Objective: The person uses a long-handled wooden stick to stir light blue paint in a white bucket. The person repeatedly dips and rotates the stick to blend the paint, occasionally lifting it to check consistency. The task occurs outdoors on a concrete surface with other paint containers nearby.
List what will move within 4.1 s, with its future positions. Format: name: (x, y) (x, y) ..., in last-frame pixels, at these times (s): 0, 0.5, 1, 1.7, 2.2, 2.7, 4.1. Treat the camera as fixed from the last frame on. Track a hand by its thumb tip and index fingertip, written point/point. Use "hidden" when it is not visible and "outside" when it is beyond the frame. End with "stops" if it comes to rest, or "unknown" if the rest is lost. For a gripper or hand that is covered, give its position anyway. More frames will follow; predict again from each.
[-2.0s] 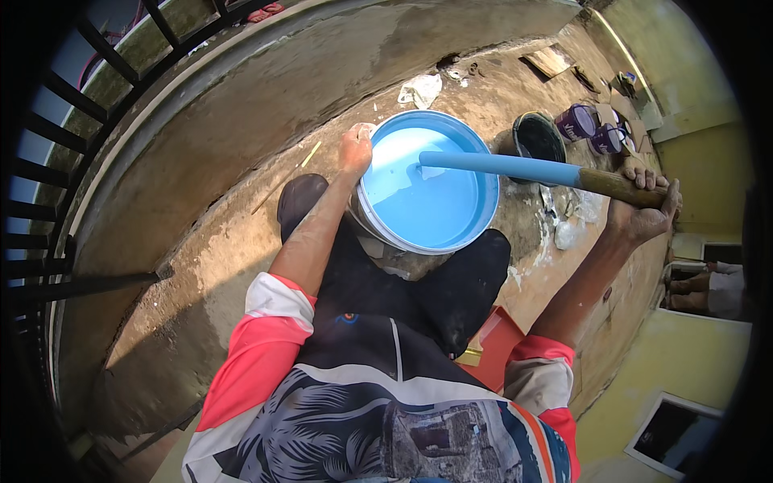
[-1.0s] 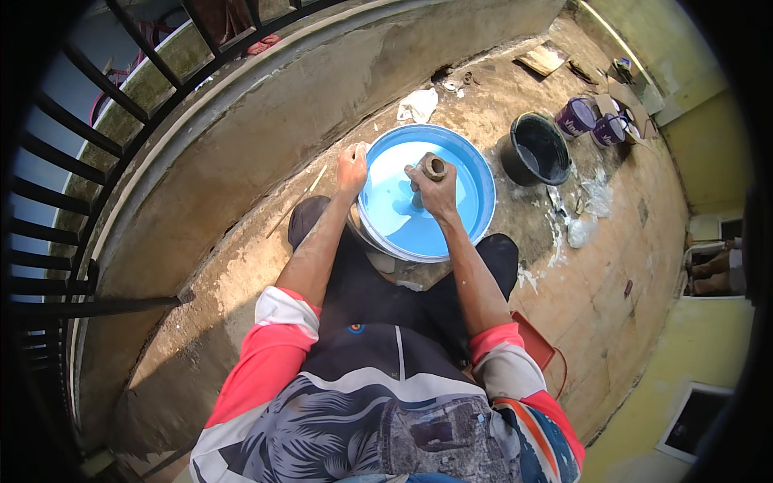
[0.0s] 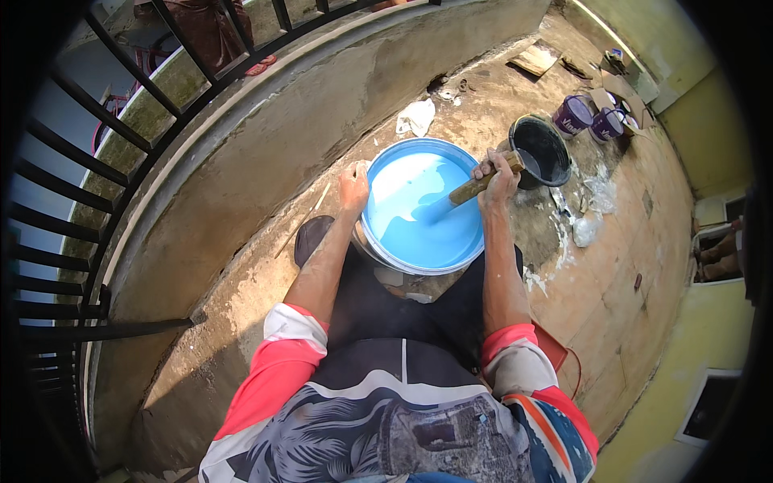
wooden stirring stick: (463, 193) (538, 164) (494, 164) (458, 195) (504, 162) (460, 166) (455, 166)
right hand: (491, 150)/(497, 159) (647, 129)/(640, 139) (516, 132)/(523, 141) (475, 160)/(485, 167) (603, 125)/(601, 139) (477, 131)/(485, 140) (447, 143)/(453, 152)

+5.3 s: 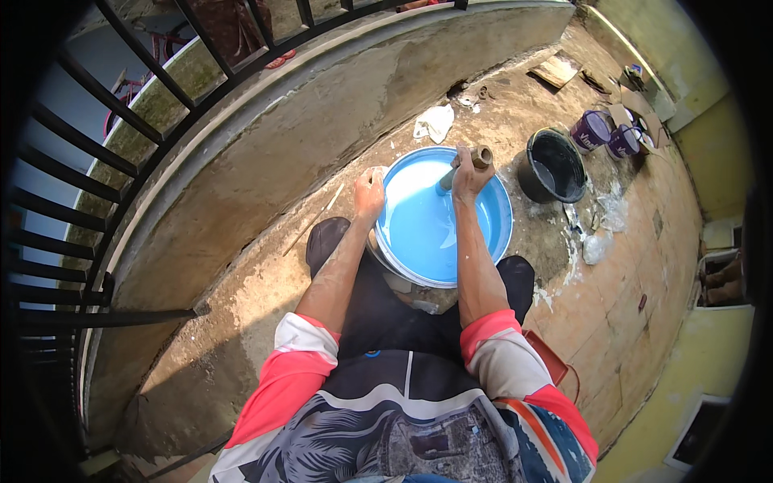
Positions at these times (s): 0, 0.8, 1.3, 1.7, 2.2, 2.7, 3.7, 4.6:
wooden stirring stick: (463, 170) (435, 187) (484, 176) (426, 222) (466, 181) (480, 193) (472, 187) (456, 223)
right hand: (460, 144)/(465, 154) (424, 166)/(435, 172) (475, 155)/(480, 164) (407, 217)/(419, 220) (466, 155)/(473, 164) (461, 184)/(470, 192) (453, 175)/(463, 184) (440, 212)/(452, 214)

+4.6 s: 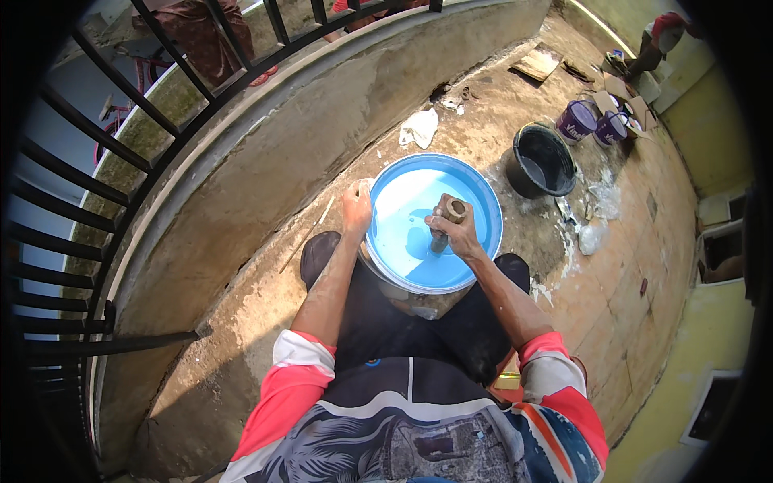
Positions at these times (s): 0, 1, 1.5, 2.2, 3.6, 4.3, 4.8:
wooden stirring stick: (444, 228) (428, 197) (419, 206) (445, 210) (444, 209) (453, 194) (427, 181)
right hand: (427, 218)/(440, 219) (403, 191)/(414, 196) (396, 208)/(410, 211) (425, 196)/(438, 202) (420, 195)/(432, 201) (432, 178)/(442, 185) (408, 176)/(419, 180)

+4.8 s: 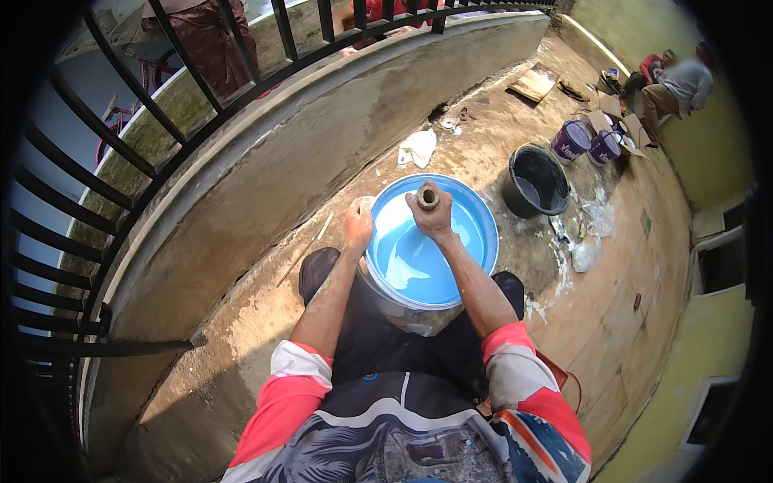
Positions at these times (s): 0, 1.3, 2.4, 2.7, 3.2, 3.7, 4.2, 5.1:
wooden stirring stick: (428, 202) (432, 196) (462, 208) (436, 200) (458, 192) (453, 211) (426, 226) (449, 240)
right hand: (409, 196)/(420, 200) (416, 186)/(426, 193) (446, 188)/(453, 196) (428, 182)/(436, 188) (444, 175)/(450, 182) (431, 198)/(440, 205) (414, 203)/(422, 209) (426, 236)/(437, 243)

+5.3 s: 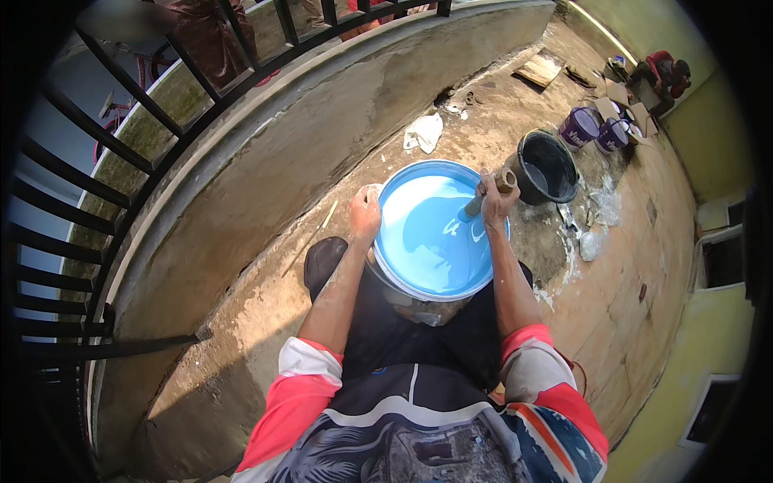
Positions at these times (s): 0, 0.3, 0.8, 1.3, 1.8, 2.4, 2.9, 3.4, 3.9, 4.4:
wooden stirring stick: (486, 198) (461, 211) (538, 205) (567, 189) (578, 174) (587, 173) (591, 175) (590, 176) (589, 177) (556, 183)
right hand: (484, 175)/(489, 186) (463, 178)/(474, 182) (650, 137)/(644, 154) (701, 131)/(698, 157) (715, 123)/(711, 148) (721, 134)/(718, 160) (726, 147)/(721, 167) unknown

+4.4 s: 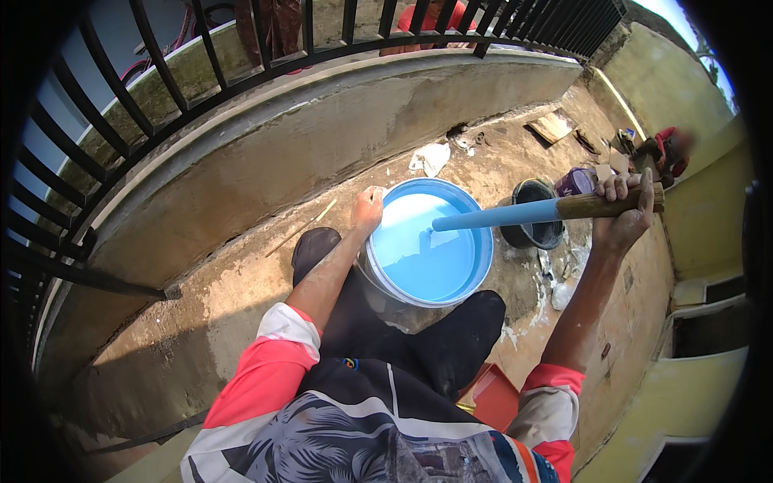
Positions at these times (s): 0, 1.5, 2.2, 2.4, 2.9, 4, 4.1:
wooden stirring stick: (543, 211) (445, 217) (472, 237) (448, 242) (436, 196) (449, 184) (439, 183)
right hand: (644, 174)/(633, 183) (427, 195)/(434, 203) (472, 212)/(476, 221) (454, 216)/(459, 224) (426, 183)/(432, 188) (441, 168)/(445, 173) (430, 169)/(434, 175)

